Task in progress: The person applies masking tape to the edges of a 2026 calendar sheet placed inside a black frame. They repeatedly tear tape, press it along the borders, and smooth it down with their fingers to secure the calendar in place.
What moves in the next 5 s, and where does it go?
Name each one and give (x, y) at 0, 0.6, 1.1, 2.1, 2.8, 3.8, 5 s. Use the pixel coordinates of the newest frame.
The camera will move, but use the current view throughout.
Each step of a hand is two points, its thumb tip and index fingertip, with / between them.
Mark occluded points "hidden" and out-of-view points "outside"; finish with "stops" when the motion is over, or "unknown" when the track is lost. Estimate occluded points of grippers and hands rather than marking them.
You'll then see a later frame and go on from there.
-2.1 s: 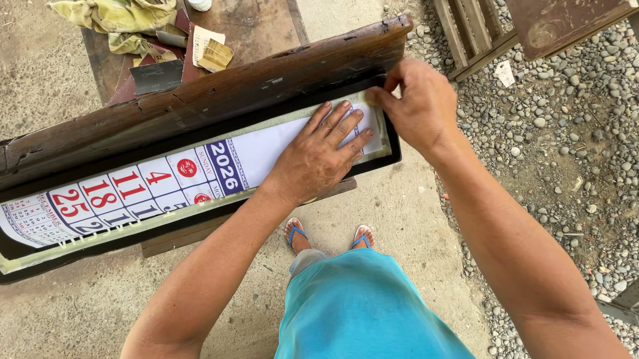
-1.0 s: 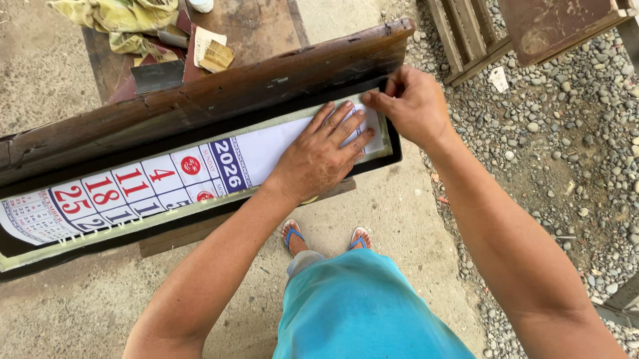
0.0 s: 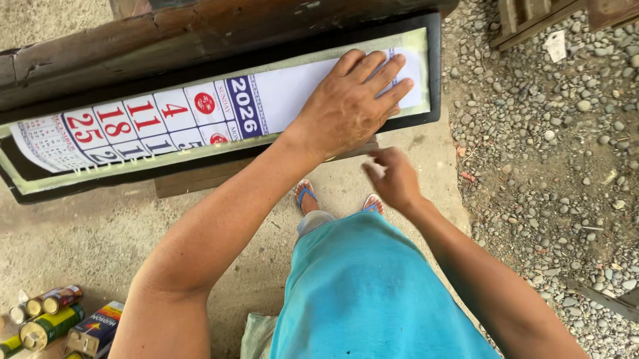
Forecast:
masking tape roll: (345, 164) (370, 170) (446, 187) (478, 171) (403, 194) (315, 162) (315, 162)
small piece of masking tape: hidden hidden hidden hidden hidden (211, 224) (482, 114)
left hand: (395, 110)/(408, 82) (355, 191)/(355, 179) (422, 197)/(420, 191) (437, 171)/(438, 137) (389, 168)/(391, 167) (176, 223)/(217, 218) (375, 139)/(407, 123)
right hand: (354, 154)/(360, 141) (361, 188)/(361, 174) (430, 216)/(436, 205) (457, 196)/(469, 197) (381, 225)/(392, 221) (219, 227)/(221, 207) (436, 113)/(485, 100)

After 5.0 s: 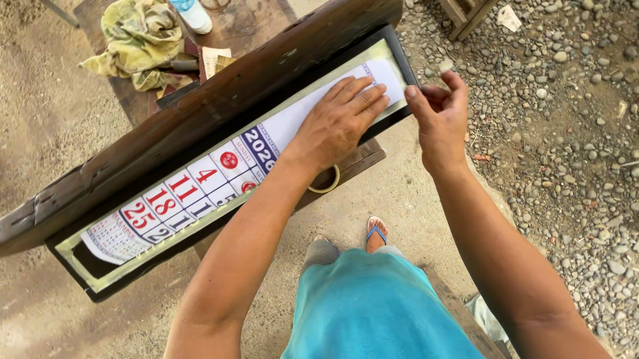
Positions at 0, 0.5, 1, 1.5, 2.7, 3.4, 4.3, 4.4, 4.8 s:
small piece of masking tape: (445, 67) (445, 67) (414, 97) (408, 100) (315, 137) (196, 175) (207, 172) (207, 172) (184, 171)
left hand: (364, 125)/(386, 99) (368, 123)/(386, 106) (369, 122)/(387, 104) (370, 122)/(388, 107) (173, 212)/(164, 193) (120, 234)/(100, 226) (182, 249)/(164, 213) (189, 255)/(167, 212) (178, 243)/(162, 210)
right hand: (406, 80)/(444, 58) (402, 95)/(442, 67) (420, 96)/(421, 99) (411, 99)/(418, 100) (312, 160)/(317, 138) (211, 198)/(196, 177) (221, 190)/(203, 172) (221, 190)/(202, 172) (204, 199)/(184, 176)

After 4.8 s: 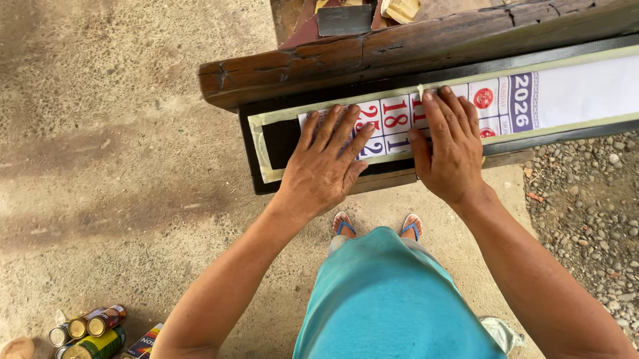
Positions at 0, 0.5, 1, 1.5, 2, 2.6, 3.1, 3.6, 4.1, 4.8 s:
small piece of masking tape: (420, 91) (421, 94) hidden hidden hidden hidden (351, 102) (296, 107) (293, 104) (290, 108)
left hand: (365, 165)/(369, 124) (338, 157)/(339, 122) (329, 160)/(330, 127) (324, 158)/(314, 125) (316, 152)/(312, 124) (320, 153)/(312, 121) (321, 155)/(311, 120) (321, 153)/(309, 118) (325, 156)/(313, 129) (319, 156)/(307, 121)
right hand: (414, 130)/(427, 96) (419, 130)/(437, 94) (586, 91)/outside unknown

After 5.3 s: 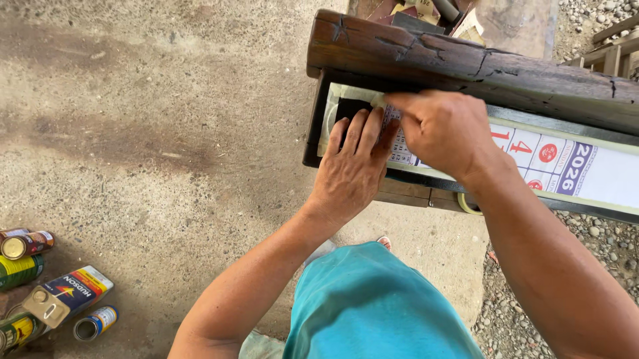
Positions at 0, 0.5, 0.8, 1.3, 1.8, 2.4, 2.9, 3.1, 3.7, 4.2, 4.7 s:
masking tape roll: (468, 203) (468, 203) (468, 203) (468, 203) (468, 203) (484, 210) (527, 246) (539, 253) (559, 262) (522, 273) (514, 209)
left hand: (385, 157)/(390, 120) (382, 156)/(389, 123) (378, 158)/(380, 122) (393, 156)/(389, 111) (401, 144)/(379, 92) (499, 239)/(507, 229) (561, 263)/(571, 243) (561, 265)/(570, 246) (573, 261)/(581, 246) (525, 241)/(521, 239) (518, 230)/(530, 240)
right hand: (405, 114)/(386, 102) (405, 125)/(382, 102) (386, 121)/(376, 100) (436, 200)/(424, 183) (479, 244)/(471, 231) (510, 229)/(511, 222) (558, 279)/(561, 271) (561, 282)/(564, 275) (588, 286)/(584, 280) (545, 302)/(540, 297) (526, 218)/(527, 203)

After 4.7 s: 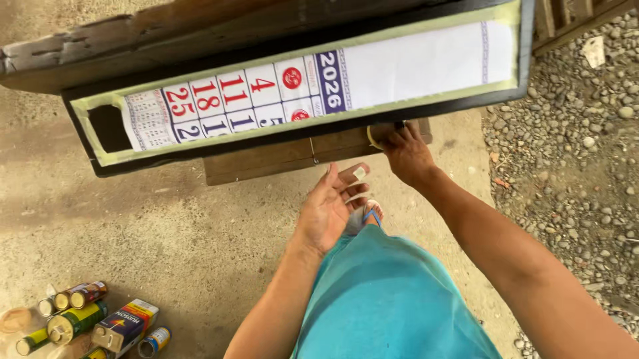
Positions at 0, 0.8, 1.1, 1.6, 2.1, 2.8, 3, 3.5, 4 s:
masking tape roll: (384, 135) (398, 139) stops
small piece of masking tape: (359, 174) (433, 160) (497, 148) (488, 96) (487, 93) (488, 94) (520, 81) (496, 82) (484, 91)
left hand: (330, 161)/(362, 165) (413, 135)/(449, 148) (463, 89)/(484, 73) (450, 97)/(480, 84) (454, 98)/(486, 82) (457, 98)/(485, 82) (457, 98)/(485, 82) (453, 97)/(484, 80) (452, 94)/(481, 82)
right hand: (368, 143)/(363, 127) (441, 170)/(434, 168) (502, 148)/(496, 149) (495, 97)/(500, 102) (492, 94)/(501, 98) (498, 89)/(532, 96) (518, 75)/(535, 86) (498, 74)/(521, 83) (486, 90)/(510, 93)

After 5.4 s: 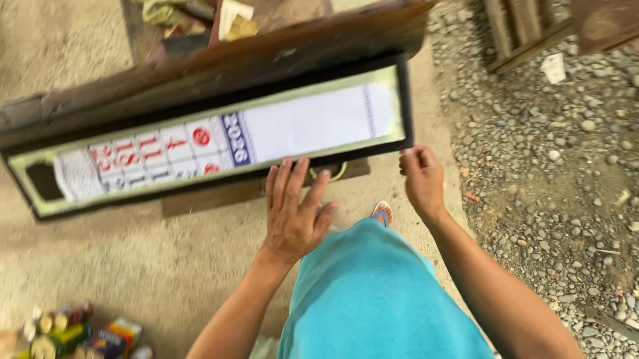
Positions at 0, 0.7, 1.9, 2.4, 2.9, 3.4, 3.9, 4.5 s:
masking tape roll: (332, 171) (229, 225) (184, 261) (234, 236) (314, 175) stops
small piece of masking tape: hidden hidden (143, 274) (173, 259) (198, 246) (188, 243) (148, 229) (145, 165)
left hand: (343, 202)/(331, 168) (194, 276)/(190, 261) (150, 286)/(137, 262) (201, 252)/(209, 245) (178, 249)/(202, 237) (169, 246)/(200, 234) (101, 240)/(93, 210) (151, 207)/(120, 180)
right hand: (391, 135)/(387, 137) (222, 252)/(229, 237) (157, 299)/(176, 287) (202, 281)/(219, 276) (289, 192)/(285, 179) (185, 247)/(183, 232) (152, 230)/(160, 228) (135, 165)/(153, 156)

